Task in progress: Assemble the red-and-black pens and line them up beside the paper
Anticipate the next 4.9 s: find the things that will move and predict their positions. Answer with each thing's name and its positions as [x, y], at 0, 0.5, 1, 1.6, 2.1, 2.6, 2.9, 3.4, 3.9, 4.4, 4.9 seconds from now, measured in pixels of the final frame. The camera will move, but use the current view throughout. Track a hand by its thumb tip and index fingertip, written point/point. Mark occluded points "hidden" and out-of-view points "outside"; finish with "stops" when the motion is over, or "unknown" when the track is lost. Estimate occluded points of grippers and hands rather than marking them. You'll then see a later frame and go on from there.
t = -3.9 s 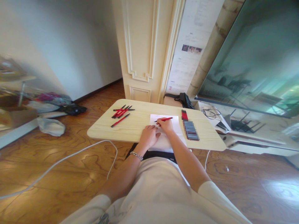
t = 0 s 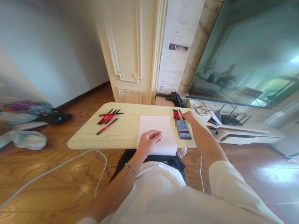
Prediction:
red-and-black pen (red barrel): [107, 126] [107, 126] [107, 126] [125, 127] [139, 127] [151, 133] [152, 136] [153, 137] [153, 136] [155, 137] [156, 138]
left hand: [162, 135]/[161, 134] [162, 136]/[161, 134] [132, 127]/[133, 128] unknown
right hand: [182, 116]/[183, 117] [179, 116]/[180, 116] [174, 116]/[173, 115] [158, 136]/[157, 131] [157, 136]/[157, 131] [158, 136]/[157, 132] [159, 133]/[157, 131] [147, 128]/[154, 127] [152, 121]/[151, 126] [156, 122]/[153, 124] [158, 123]/[155, 127]

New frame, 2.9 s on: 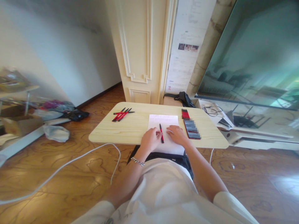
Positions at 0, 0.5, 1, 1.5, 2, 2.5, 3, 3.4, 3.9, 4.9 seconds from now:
red-and-black pen (red barrel): [162, 134] [162, 134] [163, 133] [165, 134] [166, 134] [166, 138] [166, 139] stops
left hand: [162, 133]/[160, 134] [156, 134]/[156, 135] [162, 131]/[163, 132] [169, 132]/[165, 134] [168, 132]/[168, 138] [168, 133]/[170, 138] [169, 134]/[170, 137] [169, 134]/[170, 136] stops
right hand: [168, 131]/[166, 129] [156, 126]/[163, 125] [162, 119]/[161, 124] [166, 120]/[163, 122] [168, 121]/[165, 125] [168, 122]/[165, 124] [169, 122]/[165, 123] [169, 122]/[164, 124] [168, 122]/[165, 123] [167, 125]/[166, 125]

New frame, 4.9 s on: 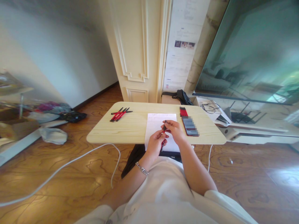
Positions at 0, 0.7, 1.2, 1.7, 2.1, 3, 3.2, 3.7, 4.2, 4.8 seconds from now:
black pen grip tip: [164, 127] [164, 120] [160, 125] [158, 125] stops
thin pen ink refill: hidden [162, 127] [160, 127] [161, 127] [163, 124] [167, 120] [166, 123] [165, 122] [166, 125] [166, 125]
left hand: [167, 134]/[167, 132] [164, 135]/[164, 133] [162, 134]/[163, 132] [163, 134]/[163, 132] [162, 134]/[162, 132] [164, 135]/[164, 133] [164, 135]/[164, 133] [164, 135]/[164, 133] [163, 131]/[160, 128] [164, 131]/[163, 127]
right hand: [165, 123]/[163, 123] [163, 116]/[163, 118] [158, 122]/[160, 124] [164, 118]/[162, 121] [163, 125]/[163, 127] [166, 115]/[165, 119] [165, 119]/[166, 125] [164, 122]/[166, 123] [162, 131]/[159, 135] [163, 133]/[160, 133]

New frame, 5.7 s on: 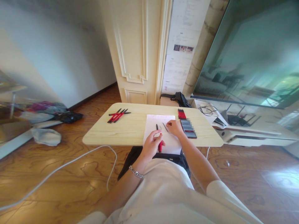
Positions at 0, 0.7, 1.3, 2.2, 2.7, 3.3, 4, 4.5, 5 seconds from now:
red-and-black pen (red barrel): [160, 146] [162, 138] [173, 125] [171, 127] [171, 127] [172, 127] [171, 128] [172, 128] [162, 134]
left hand: [163, 134]/[162, 131] [161, 128]/[159, 127] [164, 130]/[162, 129] [163, 131]/[162, 130] [164, 131]/[162, 131] [163, 131]/[162, 131] [164, 132]/[163, 131] [164, 132]/[164, 132] [162, 130]/[164, 130]
right hand: [168, 124]/[167, 125] [163, 135]/[164, 134] [173, 127]/[174, 125] [171, 128]/[173, 129] [171, 128]/[173, 130] [172, 128]/[174, 130] [174, 124]/[175, 127] [173, 126]/[175, 127] [164, 131]/[162, 135]

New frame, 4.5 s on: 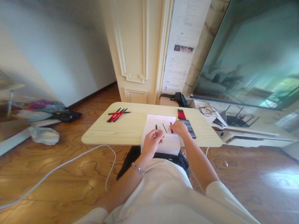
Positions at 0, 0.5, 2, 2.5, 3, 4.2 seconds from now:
red-and-black pen (red barrel): [171, 128] [162, 134] stops
thin pen ink refill: [165, 128] [165, 128] [165, 128] [165, 128] [163, 126] [171, 119]
left hand: [164, 133]/[163, 132] [162, 130]/[164, 131] [166, 135]/[168, 135] [167, 136]/[168, 136] [165, 135]/[166, 134] [166, 136]/[166, 132]
right hand: [172, 127]/[175, 128] [164, 132]/[162, 136] [166, 128]/[163, 127] [166, 131]/[164, 130] [164, 128]/[165, 128] [169, 122]/[168, 123]

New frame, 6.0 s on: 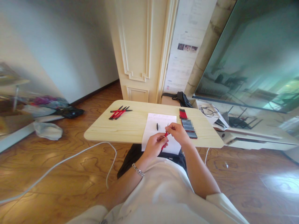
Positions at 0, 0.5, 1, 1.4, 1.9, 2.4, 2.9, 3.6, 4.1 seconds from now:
black pen grip tip: [157, 127] [157, 127] [157, 127] [157, 127] [157, 127] [157, 127] [157, 127] [163, 121] [168, 116]
right hand: [165, 128]/[167, 131] [162, 126]/[162, 127] [163, 124]/[162, 125] [172, 117]/[171, 118] [172, 117]/[171, 118] [171, 118]/[170, 118] [170, 119]/[168, 120] [154, 125]/[158, 126] [169, 113]/[169, 113]

